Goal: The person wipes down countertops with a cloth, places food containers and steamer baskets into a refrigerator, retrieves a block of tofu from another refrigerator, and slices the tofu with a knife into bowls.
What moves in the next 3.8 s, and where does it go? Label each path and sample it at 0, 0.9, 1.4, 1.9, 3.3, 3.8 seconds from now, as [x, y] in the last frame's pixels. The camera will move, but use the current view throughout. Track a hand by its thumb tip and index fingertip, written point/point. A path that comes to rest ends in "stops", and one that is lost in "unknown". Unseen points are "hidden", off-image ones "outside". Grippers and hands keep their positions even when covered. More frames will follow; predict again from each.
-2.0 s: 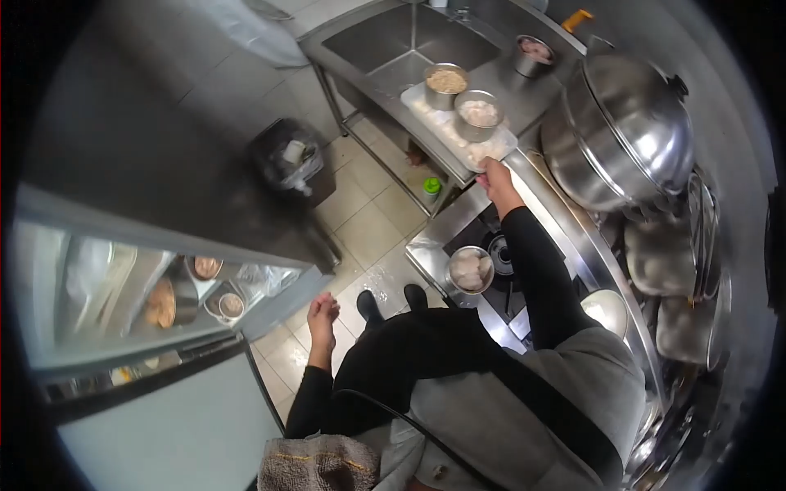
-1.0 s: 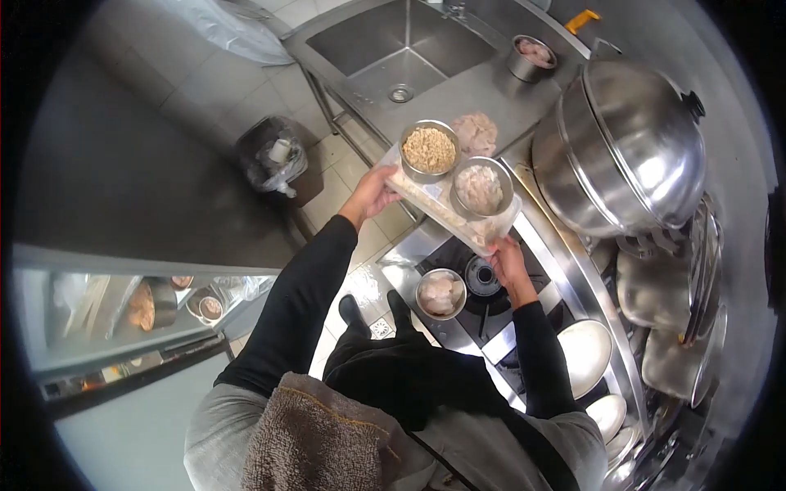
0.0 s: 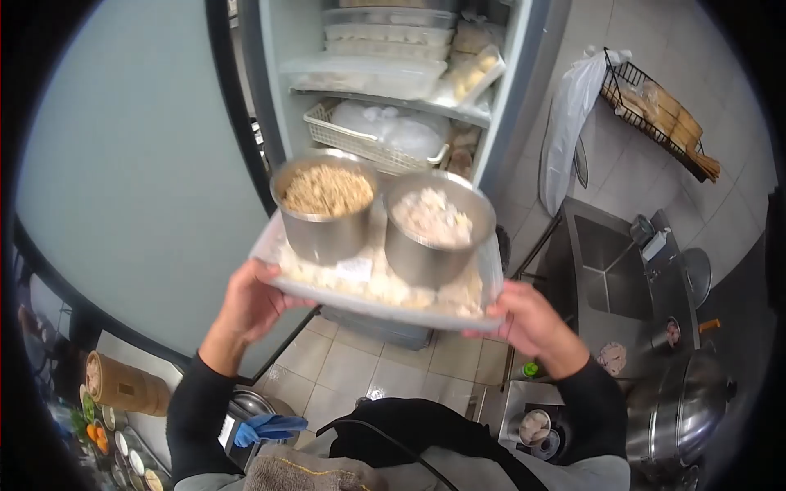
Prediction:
clear plastic food container topped with two steel pots: [378, 264] [361, 55] hidden hidden [311, 38] [311, 38]
small steel bowl of raw meat: [534, 426] [534, 426] [534, 426] [534, 426] [379, 211] [369, 206]
left hand: [273, 266]/[303, 247] [281, 48]/[260, 52] [276, 135]/[266, 110] [312, 242]/[298, 213] [245, 371]/[242, 361] [178, 34]/[176, 21]
right hand: [491, 305]/[470, 291] [407, 15]/[416, 53] [402, 366]/[408, 362] [481, 447]/[495, 445] [383, 225]/[390, 213] [310, 268]/[319, 262]

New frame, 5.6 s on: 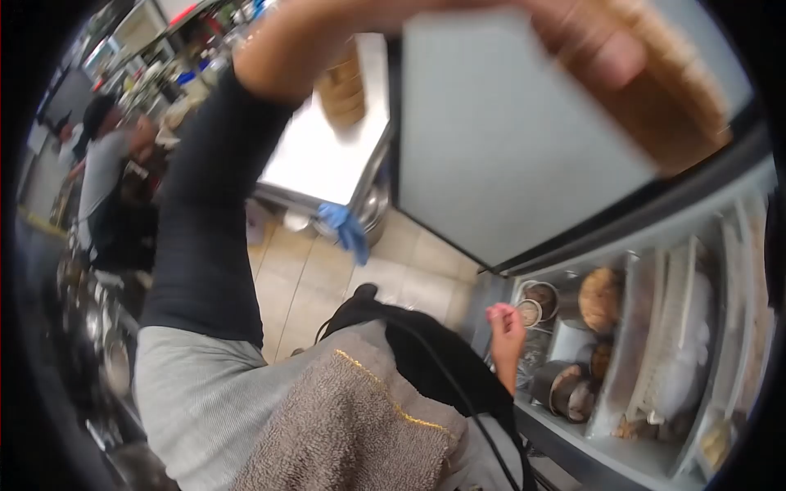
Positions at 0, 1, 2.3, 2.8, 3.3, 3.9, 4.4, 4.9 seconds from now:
single bamboo steamer basket of dumplings: [651, 80] [294, 144] [294, 144] [294, 144] [294, 144] [294, 144] [294, 144] [279, 138]
left hand: [519, 92]/[507, 31] [302, 66]/[316, 73] unknown
right hand: [490, 304]/[490, 301] [341, 31]/[362, 54] unknown

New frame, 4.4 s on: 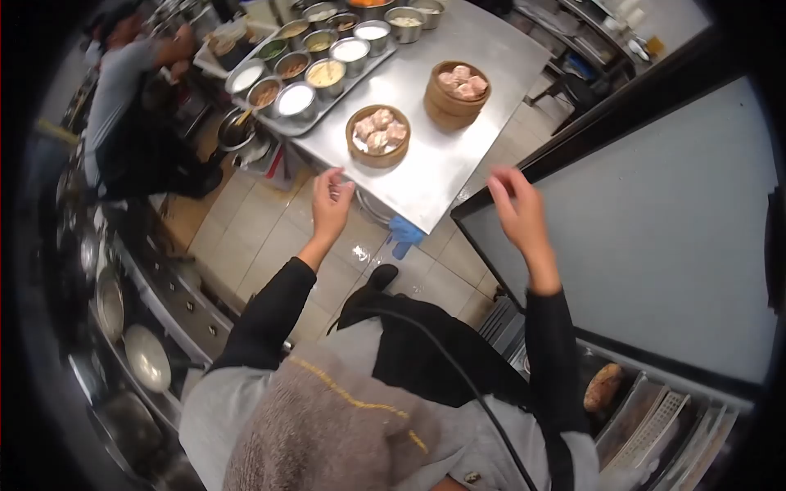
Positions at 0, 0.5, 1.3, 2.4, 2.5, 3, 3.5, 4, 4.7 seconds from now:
single bamboo steamer basket of dumplings: [378, 135] [367, 124] [426, 110] [465, 228] [522, 302] hidden hidden hidden hidden
short stack of bamboo steamer baskets: [457, 96] [456, 90] [416, 144] [453, 296] [463, 371] hidden hidden hidden hidden
solid refrigerator door: [657, 233] [657, 233] [657, 233] [657, 233] [657, 233] [657, 233] [657, 233] [685, 242] [628, 431]
left hand: [357, 188]/[346, 175] [355, 154]/[345, 132] [387, 96]/[394, 82] [414, 222]/[445, 229] [447, 273]/[501, 276] unknown
right hand: [495, 185]/[498, 171] [450, 114]/[476, 94] [465, 128]/[463, 127] [452, 353]/[554, 298] [419, 434]/[556, 450] unknown

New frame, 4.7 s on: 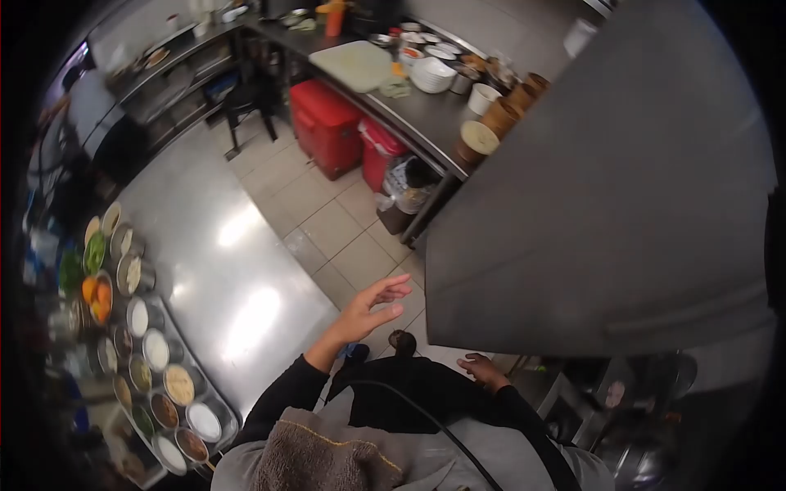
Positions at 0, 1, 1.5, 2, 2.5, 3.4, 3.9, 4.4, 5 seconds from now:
green cleaning cloth: [394, 87] [394, 87] [403, 93] [461, 100] [399, 145] [235, 235] [142, 169] [176, 152] [312, 343]
left hand: [404, 310]/[409, 277] [447, 151]/[437, 144] [406, 105]/[404, 105] [465, 108]/[468, 105] [391, 140]/[394, 139] [196, 232]/[189, 234] [275, 338]/[276, 347] [267, 311]/[266, 318] [323, 303]/[323, 309]
right hand: [460, 362]/[466, 361] [580, 274]/[543, 278] [501, 298]/[485, 308] [461, 274]/[451, 287] [450, 258]/[447, 271] [250, 229]/[234, 235] [148, 185]/[144, 184] [190, 154]/[180, 155] [308, 316]/[306, 324]

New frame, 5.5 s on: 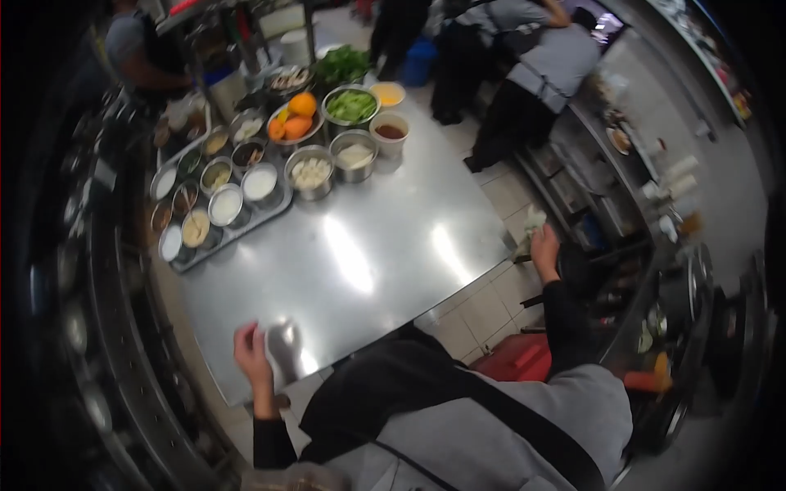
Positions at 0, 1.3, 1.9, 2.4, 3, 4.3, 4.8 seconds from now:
green cleaning cloth: [531, 225] [464, 216] [468, 206] [480, 130] hidden hidden hidden
left hand: [257, 332]/[256, 327] [452, 195]/[437, 180] [457, 198]/[427, 189] [484, 100]/[458, 102] [401, 67]/[394, 69] [322, 21]/[324, 25] [305, 1]/[306, 6]
right hand: [531, 234]/[537, 228] [513, 218]/[505, 202] [540, 199]/[533, 190] [519, 172]/[517, 170] [449, 93]/[453, 95] [372, 11]/[375, 13] outside/[354, 0]

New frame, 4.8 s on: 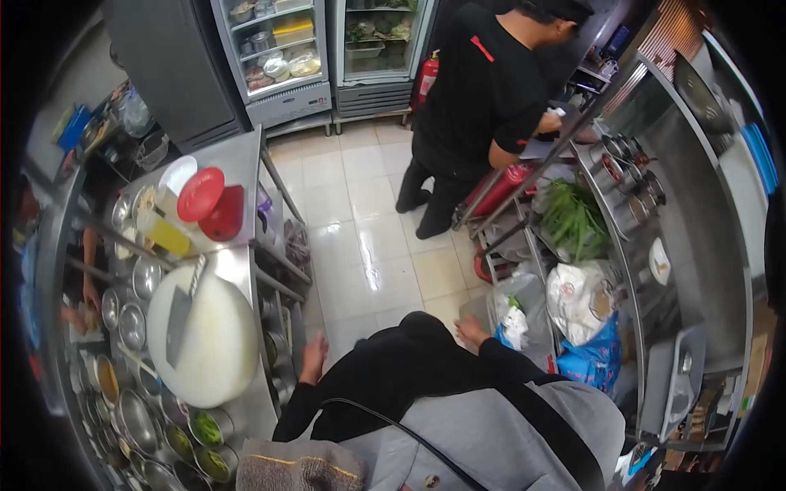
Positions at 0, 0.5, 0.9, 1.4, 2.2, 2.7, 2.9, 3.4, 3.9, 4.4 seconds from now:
glass refrigerator door: [276, 43] [276, 43] [276, 43] [276, 43] outside [261, 29] [258, 27] [346, 6] [382, 9] [368, 13]
left hand: [323, 339]/[327, 342] [298, 232]/[304, 238] [280, 121]/[281, 122] [236, 31]/[232, 34] outside outside/[206, 0] outside/[215, 1] [249, 40]/[252, 42] [274, 31]/[279, 35] [279, 21]/[282, 20]
right hand: [454, 321]/[456, 322] [398, 183]/[399, 186] [337, 97]/[337, 98] [360, 115]/[360, 117] [339, 98]/[340, 101] [359, 120]/[361, 124] [352, 105]/[353, 110] [320, 60]/[325, 50] [361, 56]/[370, 55] [306, 52]/[308, 55]

